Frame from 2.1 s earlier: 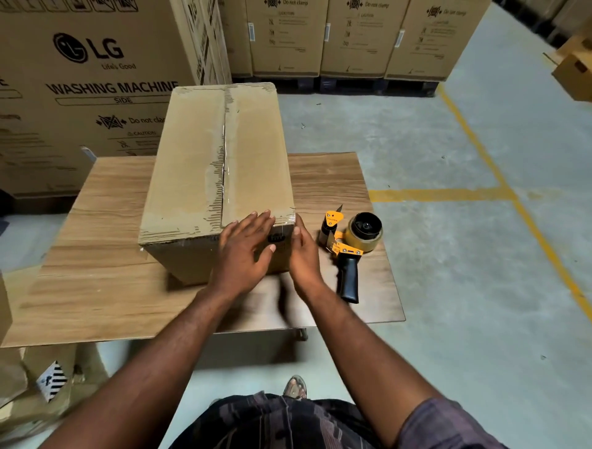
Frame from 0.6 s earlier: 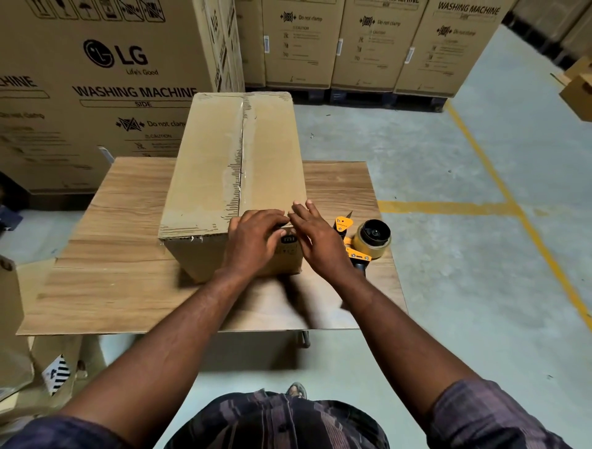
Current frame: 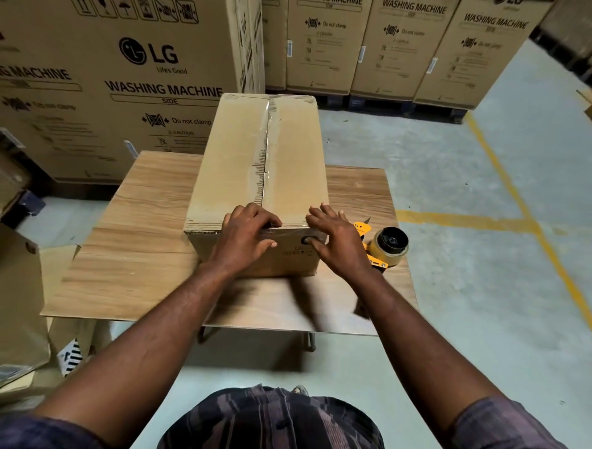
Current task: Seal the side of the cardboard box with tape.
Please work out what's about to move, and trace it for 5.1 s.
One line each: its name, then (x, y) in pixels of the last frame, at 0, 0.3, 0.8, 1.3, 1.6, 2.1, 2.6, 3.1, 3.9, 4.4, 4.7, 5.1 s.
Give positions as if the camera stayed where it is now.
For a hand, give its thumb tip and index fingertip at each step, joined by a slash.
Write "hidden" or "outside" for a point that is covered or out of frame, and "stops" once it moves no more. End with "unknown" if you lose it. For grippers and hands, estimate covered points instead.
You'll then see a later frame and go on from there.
taped cardboard box: (261, 179) (261, 179) (261, 179) (261, 179) (261, 179) (261, 179) (261, 179) (261, 179) (245, 176) (203, 194) (207, 193) (233, 194)
left hand: (274, 243)/(277, 223) (270, 243)/(277, 224) (244, 243)/(244, 223) (215, 232)/(209, 221) (211, 240)/(206, 224) (198, 234)/(185, 223) (193, 254)/(182, 237) (204, 268)/(199, 239) (196, 214)/(208, 203) (226, 239)/(231, 217) (247, 235)/(247, 207) (215, 229)/(210, 198)
right hand: (313, 238)/(308, 218) (301, 243)/(297, 222) (276, 239)/(280, 223) (238, 231)/(246, 219) (231, 236)/(238, 225) (209, 234)/(215, 225) (177, 232)/(197, 221) (192, 245)/(195, 211) (188, 244)/(194, 216) (297, 245)/(279, 213) (259, 233)/(277, 207) (304, 202)/(319, 185)

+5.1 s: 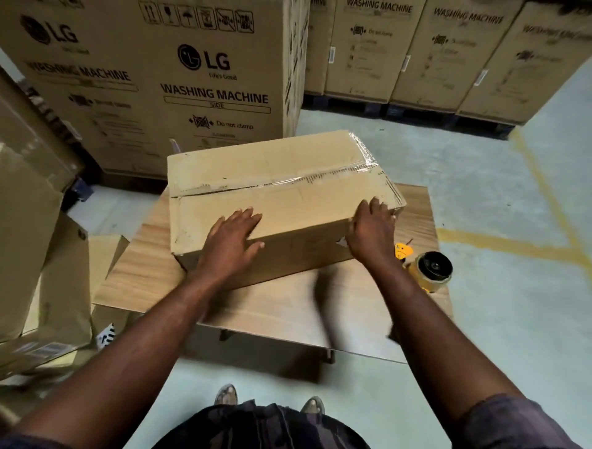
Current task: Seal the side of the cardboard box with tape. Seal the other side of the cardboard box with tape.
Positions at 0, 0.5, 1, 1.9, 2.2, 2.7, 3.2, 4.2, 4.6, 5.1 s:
taped cardboard box: (278, 204) (279, 190) (280, 191) (293, 190) stops
yellow and black tape dispenser: (418, 273) (418, 273) (418, 273) (418, 273) (418, 273) (413, 276) (415, 280) (374, 223) (297, 217) (248, 216)
left hand: (262, 241)/(260, 209) (267, 270)/(258, 230) (222, 228)/(227, 210) (291, 257)/(288, 242) (331, 277)/(343, 266) (402, 334)/(407, 321) (396, 302)/(400, 303) (322, 231)/(336, 236) (258, 223)/(271, 228) (207, 235)/(215, 234)
right hand: (351, 221)/(367, 204) (306, 208)/(331, 195) (226, 256)/(251, 227) (315, 267)/(306, 247) (384, 291)/(373, 274) (409, 287)/(403, 304) (417, 283)/(406, 306) (385, 264)/(390, 250) (302, 238)/(324, 229) (239, 253)/(268, 239)

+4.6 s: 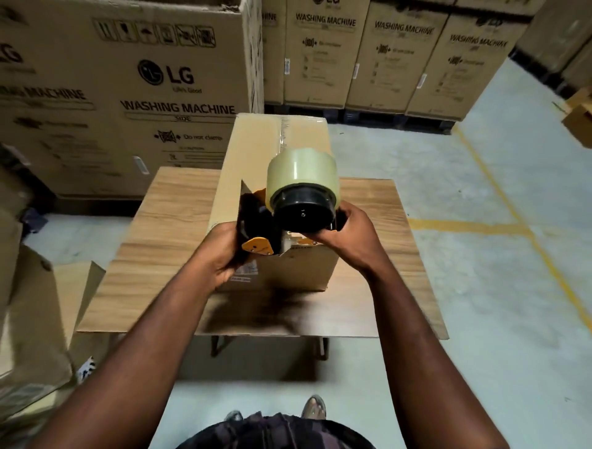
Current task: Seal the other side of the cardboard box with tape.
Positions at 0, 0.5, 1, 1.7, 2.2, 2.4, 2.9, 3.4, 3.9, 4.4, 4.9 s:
yellow and black tape dispenser: (289, 213) (235, 218) (249, 212) (254, 221) (252, 221) (263, 220) (315, 224) (374, 233) (375, 236) (384, 246) (365, 279)
left hand: (254, 221)/(267, 224) (203, 240)/(213, 237) (189, 233)/(198, 233) (202, 237)/(205, 242) (208, 238)/(211, 226) (207, 235)/(206, 228) (264, 262)/(267, 227) (278, 266)/(272, 229) (331, 263)/(332, 233) stops
right hand: (300, 228)/(316, 220) (242, 250)/(266, 234) (259, 239)/(281, 223) (267, 244)/(290, 224) (267, 245)/(280, 233) (278, 245)/(293, 236) (328, 252)/(333, 239) (385, 259)/(391, 247) (383, 262)/(389, 250) (394, 274)/(403, 268) (382, 298)/(395, 292)

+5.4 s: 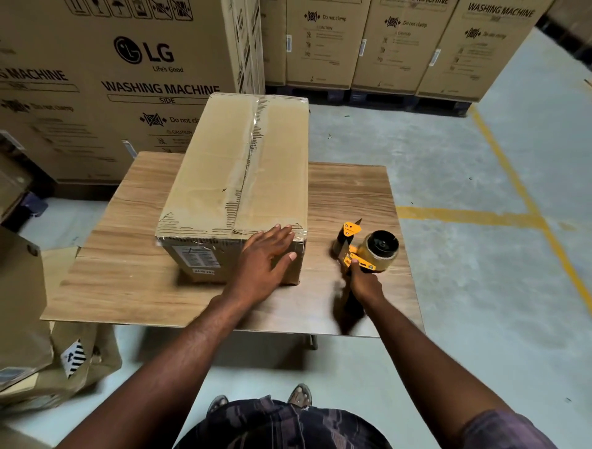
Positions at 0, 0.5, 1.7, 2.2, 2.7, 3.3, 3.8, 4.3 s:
left hand: (292, 251)/(293, 228) (290, 247)/(292, 230) (280, 252)/(290, 233) (277, 255)/(282, 233) (251, 253)/(256, 233) (223, 243)/(219, 225) (192, 244)/(191, 225) (170, 241)/(154, 231)
right hand: (355, 258)/(361, 278) (300, 252)/(305, 238) (300, 252)/(311, 222) (305, 251)/(296, 229) (288, 255)/(279, 240) (250, 239)/(257, 234) (228, 243)/(237, 233) (189, 239)/(209, 230)

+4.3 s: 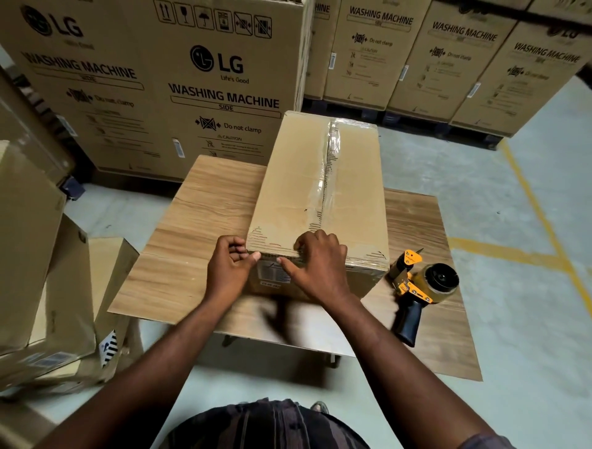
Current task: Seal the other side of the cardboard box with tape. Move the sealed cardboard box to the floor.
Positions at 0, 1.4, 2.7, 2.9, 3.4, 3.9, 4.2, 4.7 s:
taped cardboard box: (323, 200) (323, 200) (324, 223) (323, 224) (322, 217) (326, 215) (354, 218) (495, 293)
left hand: (257, 255)/(244, 244) (273, 268)/(264, 227) (278, 267)/(248, 235) (288, 237)/(266, 213) (291, 199)/(284, 190) (292, 186)/(290, 178) (328, 174)/(331, 174) (509, 283)/(498, 267)
right hand: (280, 257)/(297, 249) (288, 256)/(289, 242) (369, 266)/(383, 257) (366, 228)/(382, 228) (356, 202)/(374, 198) (369, 196)/(376, 190) (417, 191)/(418, 190) outside/(585, 263)

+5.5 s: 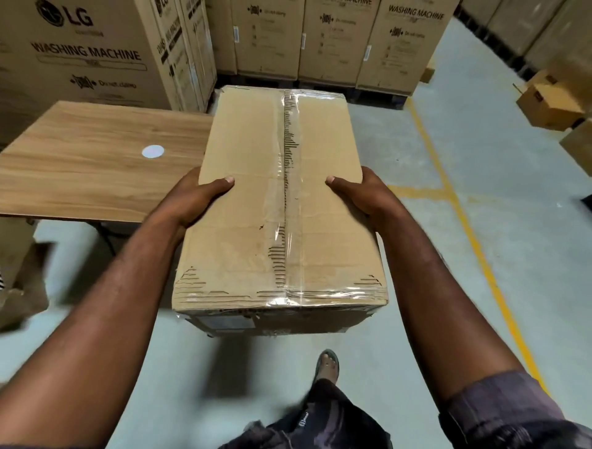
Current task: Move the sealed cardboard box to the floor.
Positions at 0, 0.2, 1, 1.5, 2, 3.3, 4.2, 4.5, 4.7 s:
taped cardboard box: (282, 202) (333, 193) (393, 175) (362, 186) (348, 223) (340, 234) (343, 244) stops
left hand: (232, 180)/(234, 171) (289, 172)/(288, 161) (367, 163)/(358, 156) (342, 183)/(325, 168) (332, 227)/(319, 213) (329, 241)/(320, 238) (350, 244)/(337, 222) (356, 290)/(336, 266) (334, 314)/(312, 289)
right hand: (327, 181)/(333, 175) (374, 177)/(377, 172) (426, 163)/(430, 165) (387, 181)/(400, 175) (366, 220)/(373, 214) (354, 242)/(360, 236) (367, 229)/(369, 217) (370, 275)/(369, 262) (348, 295)/(346, 280)

